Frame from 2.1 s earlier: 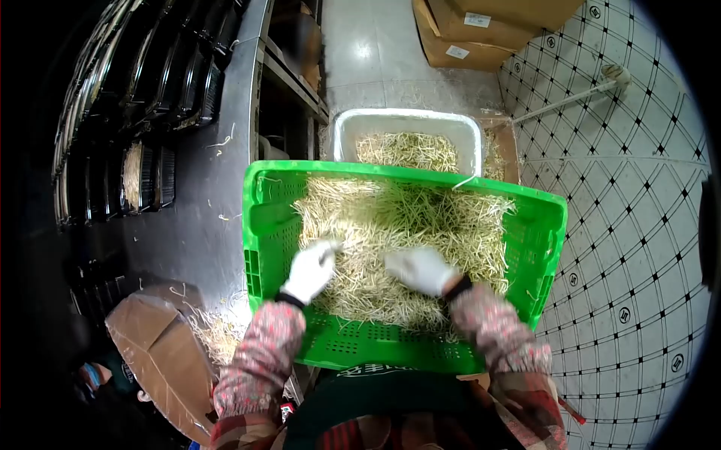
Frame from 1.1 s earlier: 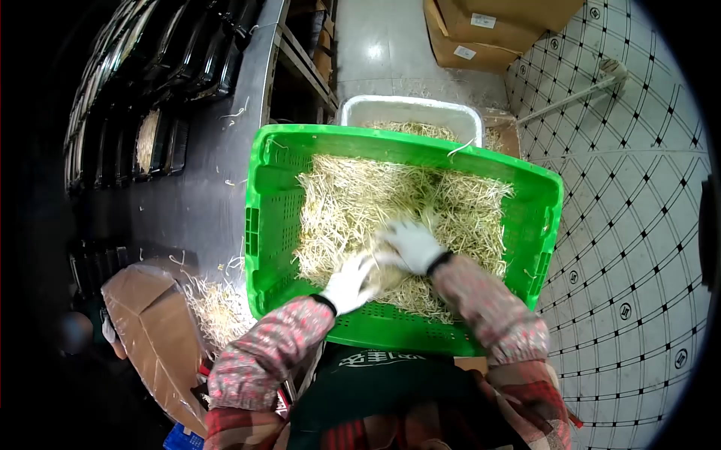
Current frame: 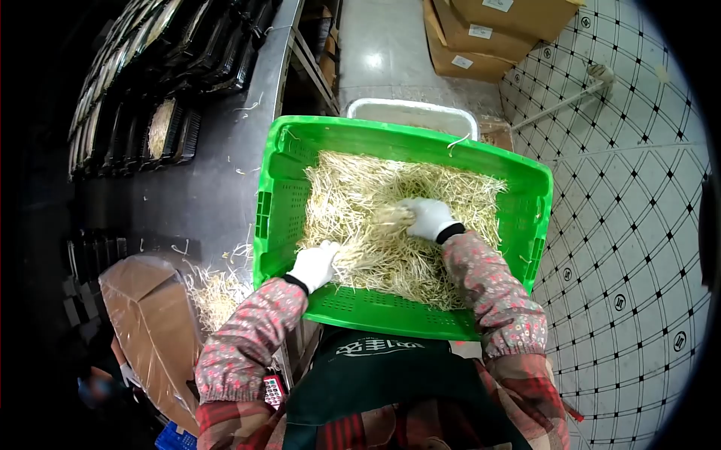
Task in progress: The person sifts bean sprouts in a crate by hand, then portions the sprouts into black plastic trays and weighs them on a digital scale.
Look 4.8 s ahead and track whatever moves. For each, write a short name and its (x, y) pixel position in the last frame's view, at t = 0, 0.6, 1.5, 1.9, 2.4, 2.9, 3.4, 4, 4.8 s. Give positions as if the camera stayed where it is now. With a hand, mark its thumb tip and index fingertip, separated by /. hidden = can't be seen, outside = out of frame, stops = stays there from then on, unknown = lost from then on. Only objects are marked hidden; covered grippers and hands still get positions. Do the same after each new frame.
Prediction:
handful of bean sprouts: hidden hidden hidden (361, 244) (361, 242) (362, 249) (233, 296) (204, 397) (210, 403)
left hand: (334, 266)/(336, 252) (356, 269)/(371, 220) (345, 265)/(336, 224) (352, 252)/(351, 248) (300, 316)/(302, 296) (239, 431)/(229, 432) (222, 424)/(216, 424) (210, 418)/(202, 415) (213, 424)/(201, 421)
right hand: (408, 229)/(399, 206) (400, 266)/(382, 207) (403, 231)/(392, 191) (365, 275)/(369, 216) (375, 262)/(368, 213) (378, 268)/(363, 231) (247, 323)/(217, 297) (211, 407)/(206, 407) (194, 418)/(179, 408)

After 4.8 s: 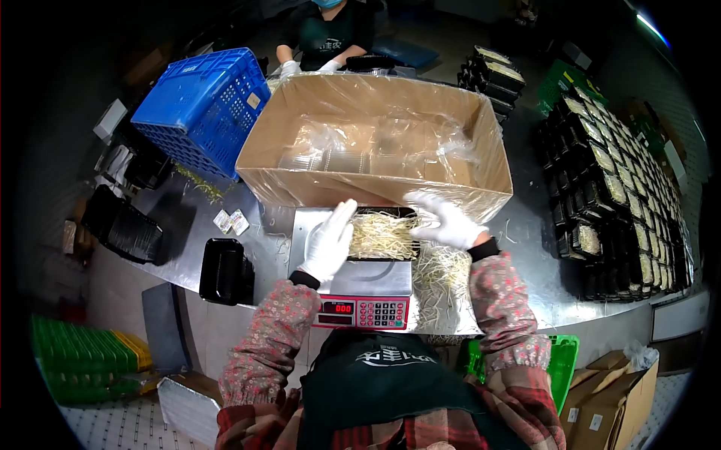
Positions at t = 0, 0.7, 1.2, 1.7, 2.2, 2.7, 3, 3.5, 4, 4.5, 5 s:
clear plastic lid: hidden hidden hidden hidden hidden hidden hidden (403, 145) (436, 196) (321, 197) (361, 220)
left hand: (349, 228)/(351, 205) (379, 237)/(382, 216) (345, 219)/(335, 193) (368, 236)/(369, 214) (384, 237)/(386, 219) (389, 229)/(386, 204) (330, 236)/(330, 221) (280, 254)/(281, 239) (270, 205)/(321, 206) (279, 223)/(272, 206) (289, 233)/(287, 221)
right hand: (412, 235)/(407, 198) (414, 235)/(416, 232) (407, 218)/(406, 207) (445, 225)/(448, 223) (369, 231)/(390, 212) (413, 152)/(422, 143) (395, 192)/(386, 170) (426, 154)/(425, 147) (436, 211)/(417, 200) (389, 259)/(403, 259) (430, 222)/(424, 199)

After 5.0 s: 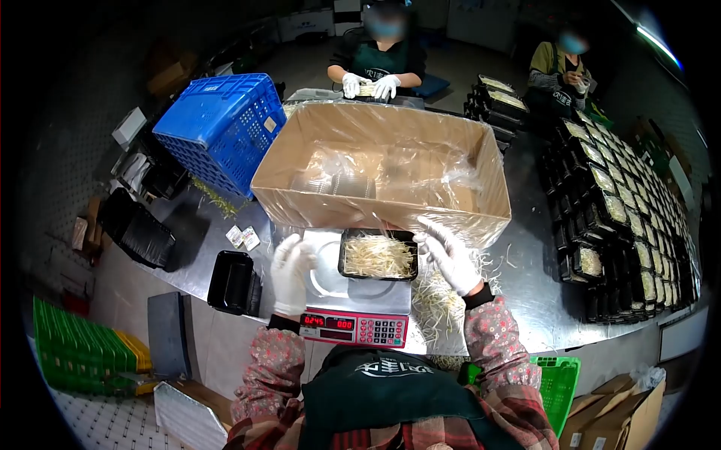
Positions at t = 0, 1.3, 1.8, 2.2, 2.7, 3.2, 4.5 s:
black plastic tray: (379, 254) (378, 259) (381, 260) (375, 259) (455, 277) (563, 287) (600, 255)
clear plastic lid: (363, 238) (378, 257) (381, 259) (375, 258) (454, 276) (566, 285) (601, 255)
handful of bean sprouts: (379, 255) (378, 259) (380, 261) (370, 261) (454, 279) (564, 287) (601, 255)
left hand: (297, 248)/(296, 237) (344, 274)/(342, 277) (341, 261)/(341, 273) (352, 276)/(356, 284) (335, 256)/(317, 235) (463, 306)/(468, 302) (232, 277)/(227, 284)
right hand: (426, 242)/(421, 221) (410, 274)/(417, 274) (417, 264)/(433, 265) (375, 243)/(382, 232) (473, 269)/(472, 268) (578, 295)/(576, 295) (434, 326)/(452, 295)

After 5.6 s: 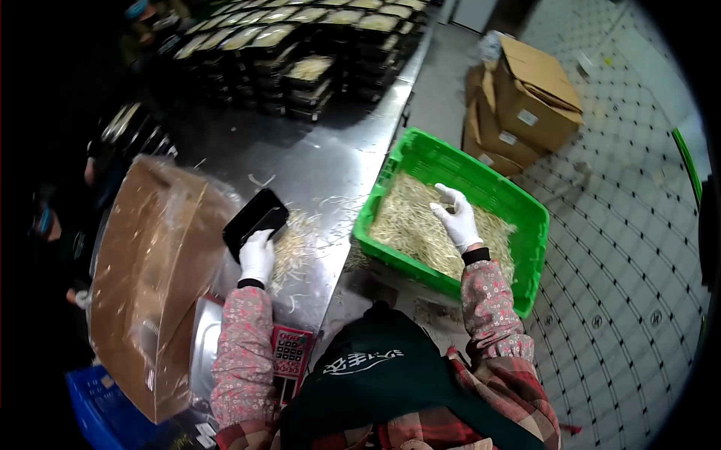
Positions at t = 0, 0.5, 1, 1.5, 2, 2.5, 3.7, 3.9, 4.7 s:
left hand: (270, 240)/(272, 232) (415, 242)/(421, 222) (416, 254)/(414, 249) (419, 223)/(420, 216) (423, 225)/(423, 221) (416, 212)/(413, 215) (410, 183)/(420, 189) (416, 218)/(416, 217) (433, 234)/(429, 227)
right hand: (431, 207)/(437, 189) (448, 256)/(459, 230) (440, 230)/(435, 216) (431, 246)/(424, 242) (418, 191)/(434, 184) (419, 188)/(432, 189) (428, 198)/(432, 185) (432, 220)/(439, 195) (448, 243)/(445, 229)

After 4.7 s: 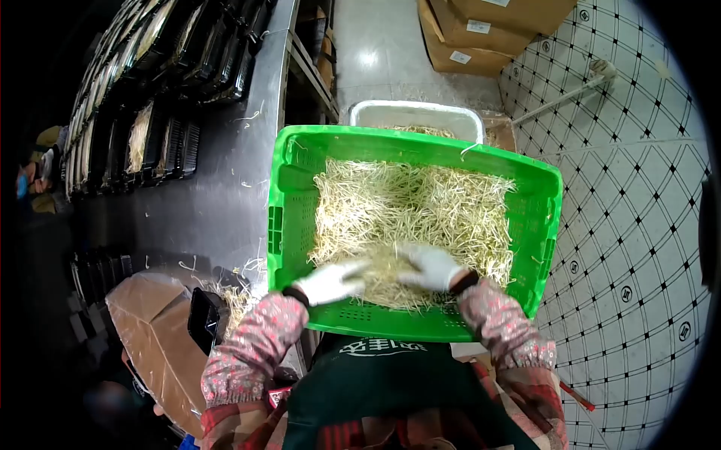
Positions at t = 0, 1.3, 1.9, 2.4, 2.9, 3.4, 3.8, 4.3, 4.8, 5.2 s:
handful of bean sprouts: hidden hidden hidden hidden hidden hidden (375, 265) (392, 227) (379, 252) (390, 227)
left hand: (367, 286)/(369, 259) (369, 258)/(358, 237) (381, 275)/(390, 217) (378, 246)/(373, 230) (372, 261)/(386, 227) (363, 249)/(355, 236) (364, 255)/(357, 244) (215, 312)/(213, 295) (192, 348)/(187, 355) (199, 340)/(205, 341)
right hand: (399, 275)/(396, 245) (415, 246)/(401, 213) (411, 265)/(396, 208) (433, 242)/(430, 232) (425, 232)/(416, 210) (391, 216)/(408, 185) (387, 294)/(387, 234) (387, 237)/(406, 190) (389, 279)/(388, 226) (400, 249)/(401, 194)

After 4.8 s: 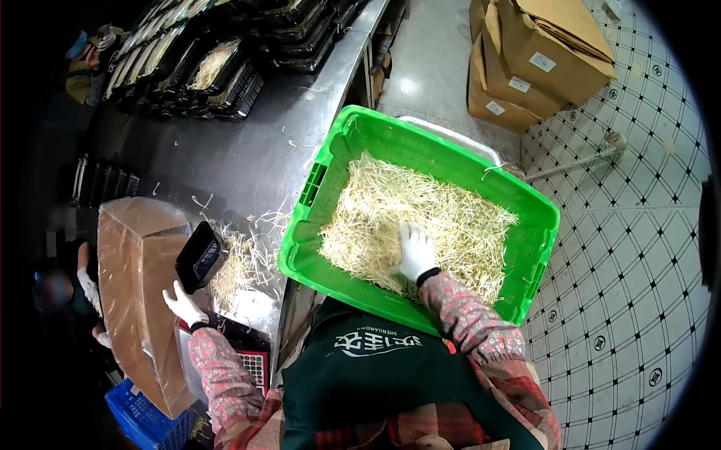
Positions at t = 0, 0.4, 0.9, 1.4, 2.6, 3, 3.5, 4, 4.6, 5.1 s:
black plastic tray: (201, 256) (201, 255) (200, 260) (164, 302) (192, 358) (192, 358) (192, 358) (192, 358) (183, 372) (188, 358)
handful of bean sprouts: (390, 242) (404, 224) (401, 229) (240, 272) (183, 375) (183, 375) (183, 375) (183, 375) (178, 379) hidden
left hand: (174, 281)/(163, 288) (183, 277)/(187, 283) (183, 282)/(185, 282) (156, 317)/(137, 314) (177, 406)/(165, 403) (189, 376)/(172, 371) (191, 376)/(174, 372) (197, 397)/(174, 397) (197, 394)/(164, 386) (193, 358)/(179, 352)
right hand: (392, 269)/(406, 218) (408, 245)/(421, 198) (409, 252)/(417, 211) (265, 283)/(227, 244) (159, 347)/(138, 330) (200, 374)/(170, 361) (178, 345)/(176, 338) (188, 318)/(166, 304) (178, 310)/(175, 303) (180, 367)/(176, 346)

